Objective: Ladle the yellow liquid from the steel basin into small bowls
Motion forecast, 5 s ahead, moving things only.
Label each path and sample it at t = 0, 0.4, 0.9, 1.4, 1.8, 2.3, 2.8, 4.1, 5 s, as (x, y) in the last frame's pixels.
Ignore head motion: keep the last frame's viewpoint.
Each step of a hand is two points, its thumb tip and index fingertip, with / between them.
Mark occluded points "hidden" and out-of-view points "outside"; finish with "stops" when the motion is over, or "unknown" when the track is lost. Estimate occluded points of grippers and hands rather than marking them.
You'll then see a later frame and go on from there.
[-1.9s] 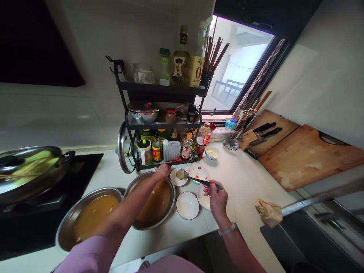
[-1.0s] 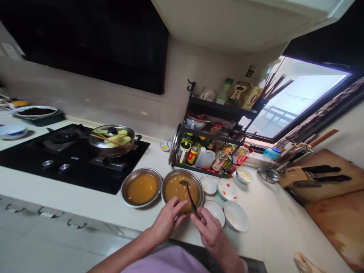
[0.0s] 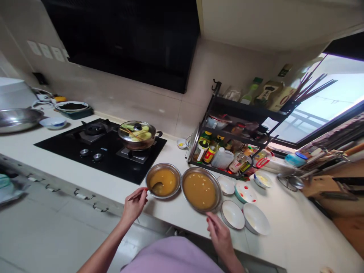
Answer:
metal ladle with dark handle: (146, 191) (156, 186) (150, 184) (147, 182) (161, 179) (191, 193) (152, 184) (181, 181) (150, 183)
left hand: (147, 189)/(149, 190) (155, 184)/(158, 186) (150, 183)/(151, 183) (146, 180)/(146, 180) (159, 175)/(160, 176) (188, 198)/(192, 195) (153, 185)/(155, 184) (179, 180)/(181, 180) (150, 182)/(151, 182)
right hand: (210, 220)/(205, 214) (228, 227)/(226, 223) (225, 229)/(222, 226) (223, 227)/(220, 226) stops

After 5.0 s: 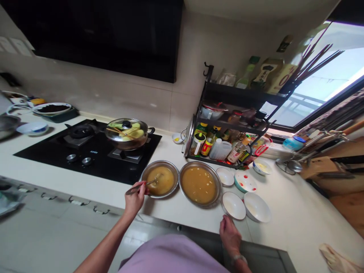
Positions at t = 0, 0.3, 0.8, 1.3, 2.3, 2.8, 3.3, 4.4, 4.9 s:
metal ladle with dark handle: (145, 185) (142, 183) (152, 177) (182, 186) (166, 187) (148, 185) (143, 182) (192, 190) (148, 194)
left hand: (145, 184)/(146, 183) (140, 180)/(141, 180) (151, 174)/(152, 174) (181, 187)/(184, 185) (166, 188)/(165, 185) (148, 185)/(148, 183) (140, 181)/(142, 181) (191, 196)/(193, 192) (146, 192)/(146, 190)
right hand: (224, 220)/(222, 216) (223, 220)/(222, 216) (217, 212)/(213, 216) (215, 204)/(215, 210) (200, 201)/(203, 204) (205, 200)/(207, 206) (205, 201)/(206, 207) (204, 201)/(205, 210) (205, 201)/(205, 211)

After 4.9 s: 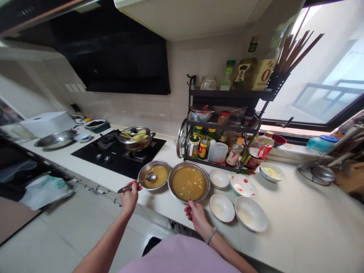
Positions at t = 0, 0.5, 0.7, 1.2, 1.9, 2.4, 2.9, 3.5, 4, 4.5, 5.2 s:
metal ladle with dark handle: (138, 184) (135, 183) (134, 183) (134, 184) (154, 179) (164, 182) (143, 180) (138, 181) (150, 177) (157, 178) (138, 184)

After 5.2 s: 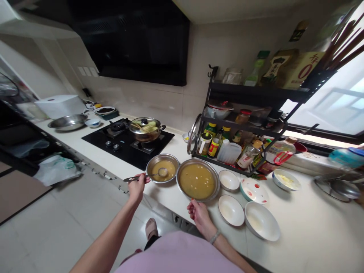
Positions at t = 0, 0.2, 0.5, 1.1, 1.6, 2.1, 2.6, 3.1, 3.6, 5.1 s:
metal ladle with dark handle: (147, 176) (146, 175) (153, 174) (177, 185) (151, 174) (150, 174) (150, 173) (172, 176) (154, 170) (165, 172)
left hand: (144, 173)/(145, 173) (144, 173)/(145, 173) (151, 171)/(152, 172) (176, 187)/(179, 185) (151, 173)/(152, 172) (147, 172)/(147, 172) (147, 170)/(148, 170) (172, 176)/(174, 175) (151, 170)/(153, 169) (163, 169)/(164, 169)

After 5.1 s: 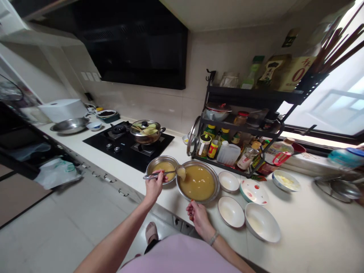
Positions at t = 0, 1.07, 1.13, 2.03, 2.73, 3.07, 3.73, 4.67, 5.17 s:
metal ladle with dark handle: (165, 174) hidden hidden (157, 172) (165, 172) (152, 175) (150, 175) (177, 179) (151, 172)

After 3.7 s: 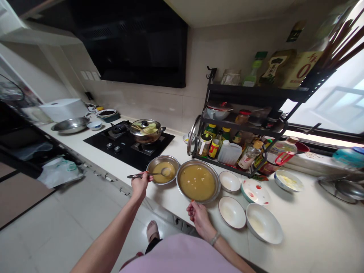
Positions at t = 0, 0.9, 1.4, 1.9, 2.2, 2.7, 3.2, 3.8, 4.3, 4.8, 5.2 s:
metal ladle with dark handle: (150, 174) (177, 179) (151, 172) (150, 175) (150, 175) (154, 172) (173, 178) (148, 174) (149, 175) (150, 174) (166, 175)
left hand: (147, 171)/(148, 172) (176, 181)/(179, 180) (150, 171)/(151, 171) (148, 173)/(150, 173) (147, 173)/(147, 173) (152, 169)/(153, 170) (173, 180)/(176, 178) (148, 172)/(149, 172) (146, 173)/(147, 174) (147, 171)/(148, 172) (164, 173)/(165, 173)

